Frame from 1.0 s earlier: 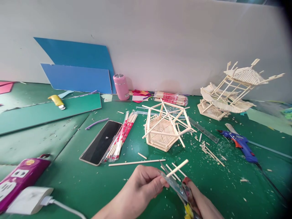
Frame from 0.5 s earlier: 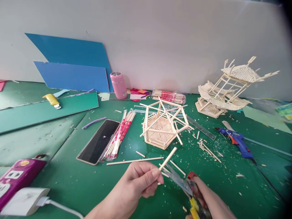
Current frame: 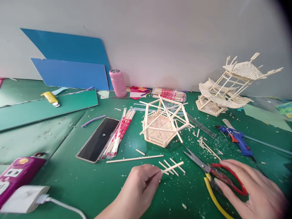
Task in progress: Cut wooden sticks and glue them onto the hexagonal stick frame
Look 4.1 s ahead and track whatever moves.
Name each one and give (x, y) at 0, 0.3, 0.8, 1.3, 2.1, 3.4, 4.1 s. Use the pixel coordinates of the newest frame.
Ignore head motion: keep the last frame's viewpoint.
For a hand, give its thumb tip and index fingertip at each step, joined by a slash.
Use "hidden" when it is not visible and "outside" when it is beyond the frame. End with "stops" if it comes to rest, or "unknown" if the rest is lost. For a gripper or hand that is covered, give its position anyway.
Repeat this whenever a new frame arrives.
short wooden stick: (173, 167) (165, 179) (160, 175) (161, 172) (156, 166) (159, 175) (162, 169)
left hand: (162, 173)/(158, 190) (159, 182)/(160, 192) (153, 178)/(156, 185) (157, 177)/(158, 188) (159, 165)/(162, 171) (159, 182)/(160, 195) (166, 176)/(166, 187)
right hand: (217, 182)/(219, 167) (170, 180)/(164, 177) (165, 174)/(162, 179) (167, 175)/(166, 184) (176, 160)/(172, 156) (185, 174)/(179, 171) (169, 175)/(171, 190)

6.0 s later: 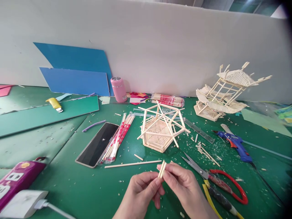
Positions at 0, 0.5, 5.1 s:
scissors with red and yellow handles: (209, 178) hidden (180, 186)
short wooden stick: (161, 170) (163, 171) (147, 169)
short wooden stick: (163, 170) (165, 171) (149, 169)
left hand: (165, 178)/(167, 190) (167, 178)/(168, 190) (146, 173)/(148, 184)

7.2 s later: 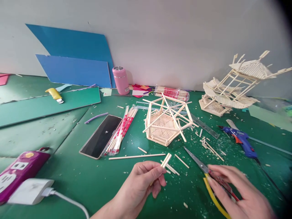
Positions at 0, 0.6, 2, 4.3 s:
left hand: (166, 168)/(168, 177) (170, 167)/(173, 180) (167, 168)/(173, 178) (162, 171)/(165, 185)
right hand: (209, 181)/(207, 169) (168, 161)/(163, 165) (170, 150)/(169, 163) unknown

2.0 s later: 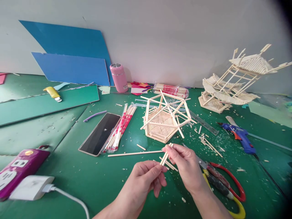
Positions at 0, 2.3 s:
left hand: (164, 164)/(170, 174) (159, 167)/(162, 181)

